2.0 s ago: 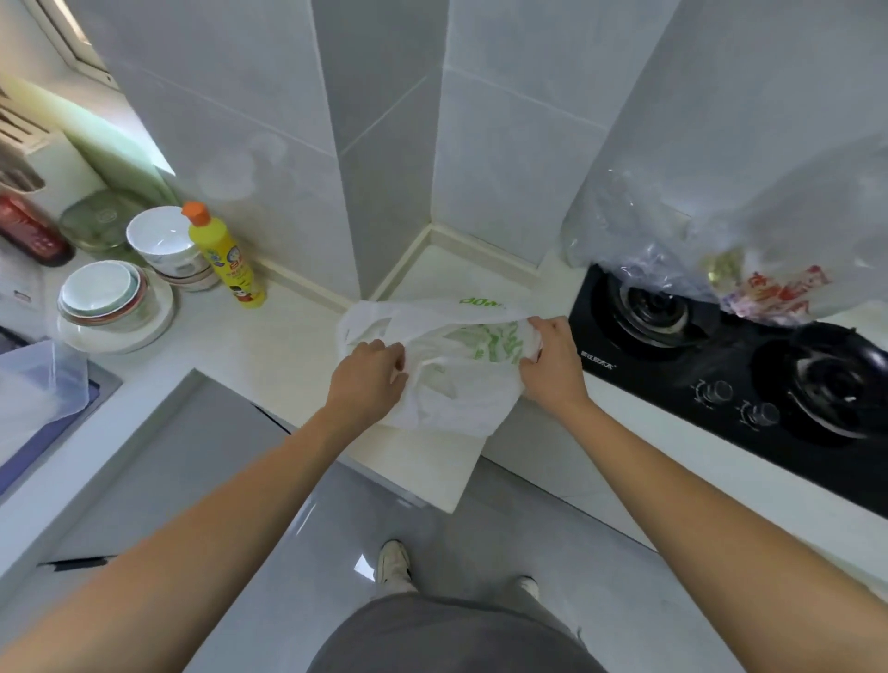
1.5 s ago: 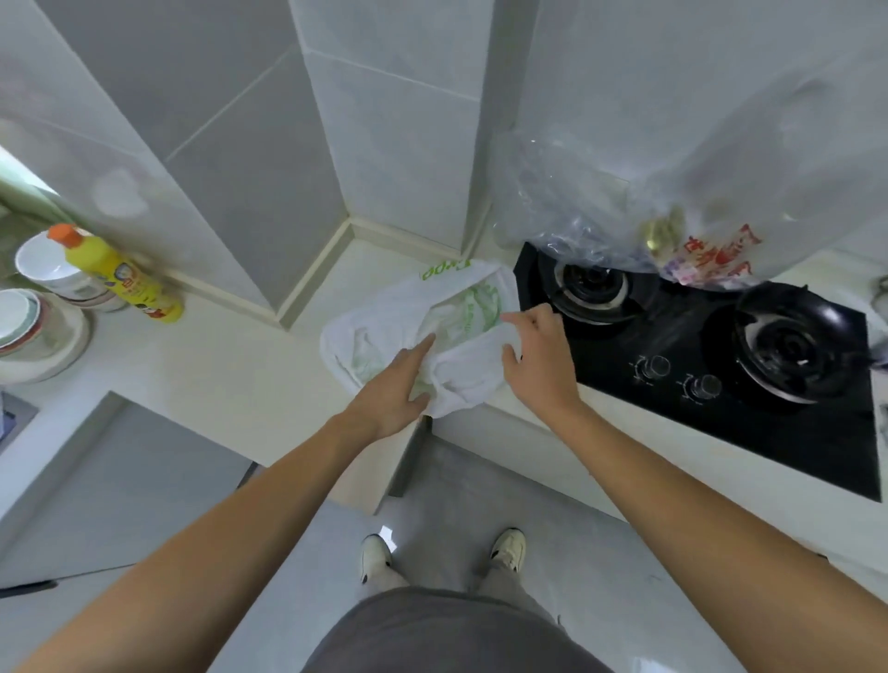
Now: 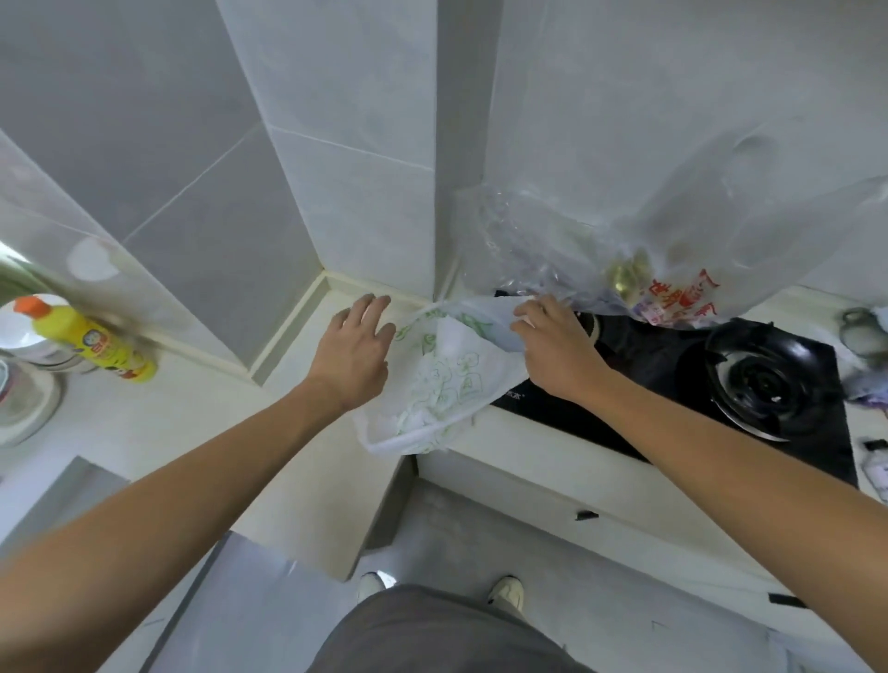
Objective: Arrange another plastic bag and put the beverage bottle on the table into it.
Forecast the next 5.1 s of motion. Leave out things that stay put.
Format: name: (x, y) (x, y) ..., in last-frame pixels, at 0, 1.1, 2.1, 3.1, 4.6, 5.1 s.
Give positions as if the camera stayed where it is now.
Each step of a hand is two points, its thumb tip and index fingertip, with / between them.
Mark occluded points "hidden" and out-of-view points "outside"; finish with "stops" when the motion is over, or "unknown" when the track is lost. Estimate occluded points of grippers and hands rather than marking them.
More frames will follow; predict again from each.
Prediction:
white plastic bag with green print: (437, 372) (432, 374) (438, 384) (436, 394) (432, 376) (424, 373)
left hand: (375, 369)/(377, 341) (397, 416)/(390, 366) (439, 402)/(448, 386) (419, 413)/(411, 370) (379, 385)/(360, 378) (377, 394)/(364, 363)
right hand: (547, 359)/(526, 338) (475, 401)/(473, 382) (500, 392)/(498, 370) (505, 390)/(486, 403) (509, 416)/(526, 387) (506, 408)/(512, 371)

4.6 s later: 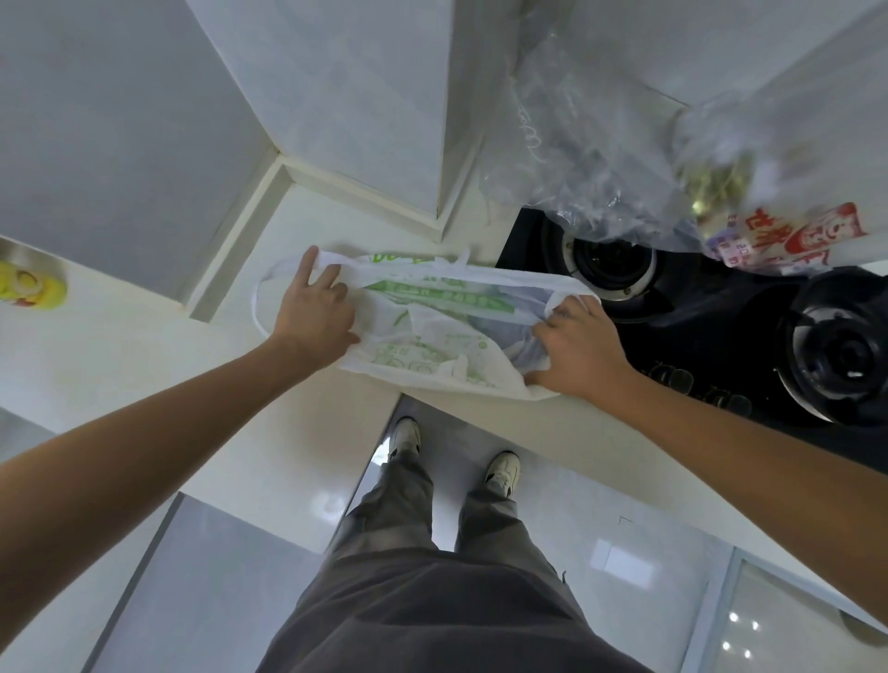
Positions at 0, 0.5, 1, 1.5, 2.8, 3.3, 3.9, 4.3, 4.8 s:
white plastic bag with green print: (430, 326) (419, 327) (456, 342) stops
left hand: (361, 335)/(336, 320) (357, 354)/(340, 305) (482, 372)/(480, 301) outside outside outside outside outside outside
right hand: (525, 385)/(549, 345) (524, 382)/(536, 329) (579, 388)/(611, 338) outside outside outside outside outside outside/(706, 648)

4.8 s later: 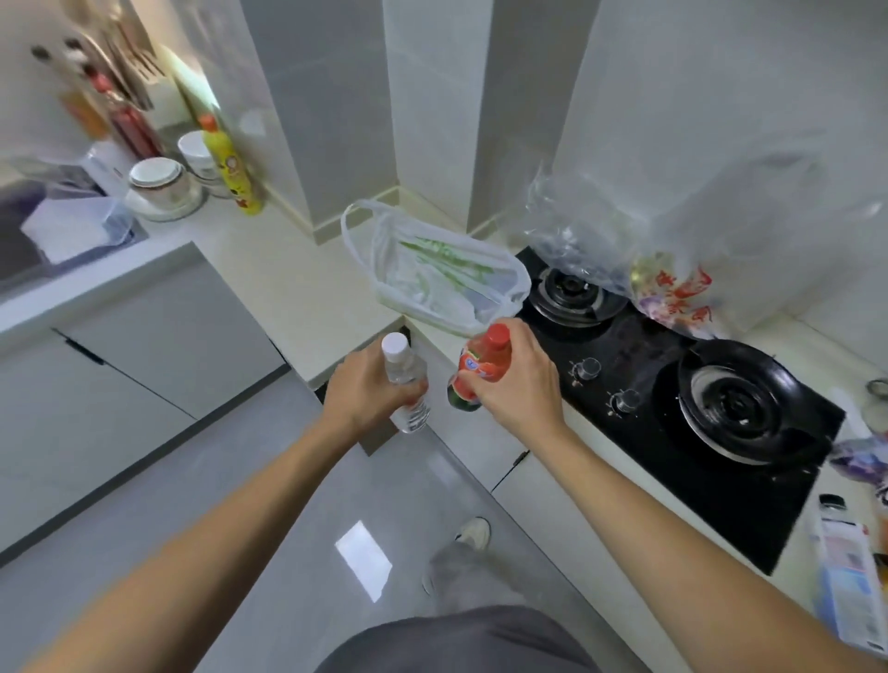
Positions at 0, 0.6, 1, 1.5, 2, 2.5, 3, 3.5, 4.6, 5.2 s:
clear water bottle with white cap: (404, 382) (441, 208) (451, 209) (393, 199) (423, 198) (429, 210) (428, 215) hidden hidden hidden
red-labelled bottle with red cap: (480, 366) (498, 219) (493, 213) (444, 201) (453, 197) (450, 192) (453, 199) hidden hidden hidden
left hand: (423, 387)/(404, 370) (455, 232)/(439, 220) (468, 233)/(456, 218) (407, 222)/(398, 206) (442, 222)/(430, 210) (439, 237)/(437, 216) (436, 242)/(437, 215) (467, 202)/(476, 180) outside outside
right hand: (459, 379)/(489, 333) (487, 243)/(510, 209) (487, 238)/(508, 209) (438, 227)/(457, 202) (441, 215)/(460, 201) (445, 208)/(446, 197) (454, 211)/(452, 196) (496, 218)/(509, 205) outside outside

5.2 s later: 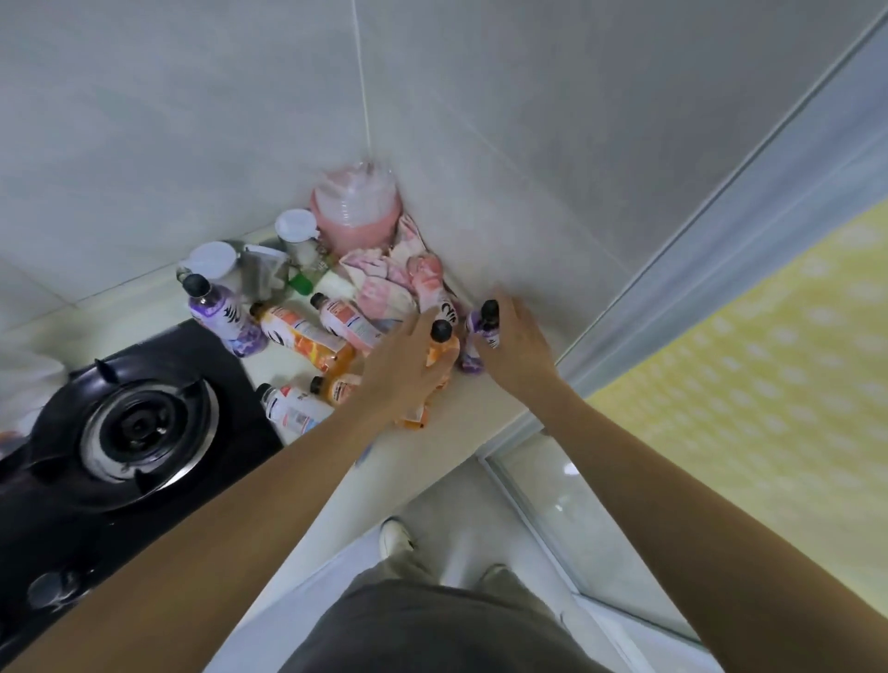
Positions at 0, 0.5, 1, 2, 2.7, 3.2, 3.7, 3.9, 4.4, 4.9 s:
orange drink bottle with black cap: (440, 352) (450, 350) (426, 349) outside hidden hidden outside outside outside outside
purple drink bottle with black cap: (480, 336) (486, 335) (487, 335) outside hidden hidden outside outside outside outside
left hand: (455, 345)/(435, 310) (463, 337)/(454, 334) (438, 326)/(421, 328) outside unknown
right hand: (477, 334)/(494, 299) (476, 322)/(487, 325) (483, 312)/(495, 311) outside unknown

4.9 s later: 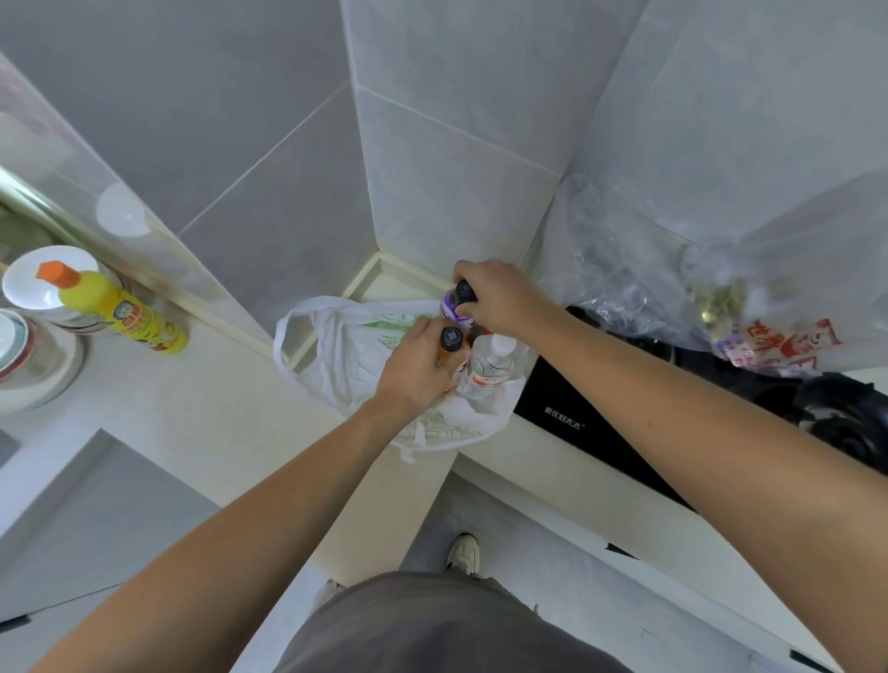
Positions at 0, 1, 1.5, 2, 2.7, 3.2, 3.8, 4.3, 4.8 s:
left hand: (465, 351)/(457, 335) (599, 426)/(583, 360) outside outside outside outside outside outside outside
right hand: (466, 307)/(466, 286) (648, 451)/(681, 402) outside outside outside outside outside outside outside

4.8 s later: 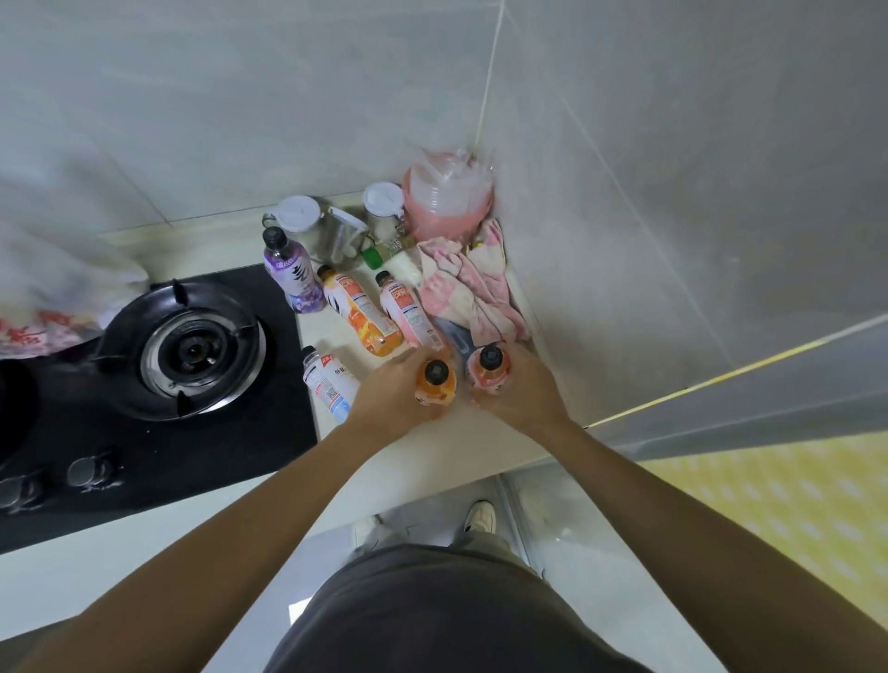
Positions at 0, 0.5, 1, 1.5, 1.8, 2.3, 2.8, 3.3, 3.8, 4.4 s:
orange drink bottle with black cap: (436, 382) (421, 371) (271, 457) outside outside hidden outside outside outside outside
pink drink bottle with black cap: (488, 368) (495, 371) (387, 391) outside outside outside outside outside outside outside
left hand: (449, 410)/(439, 365) (448, 389)/(421, 349) (313, 458)/(261, 426) outside outside unknown
right hand: (461, 388)/(481, 352) (468, 378)/(495, 352) (365, 424)/(383, 379) outside outside outside outside outside outside outside

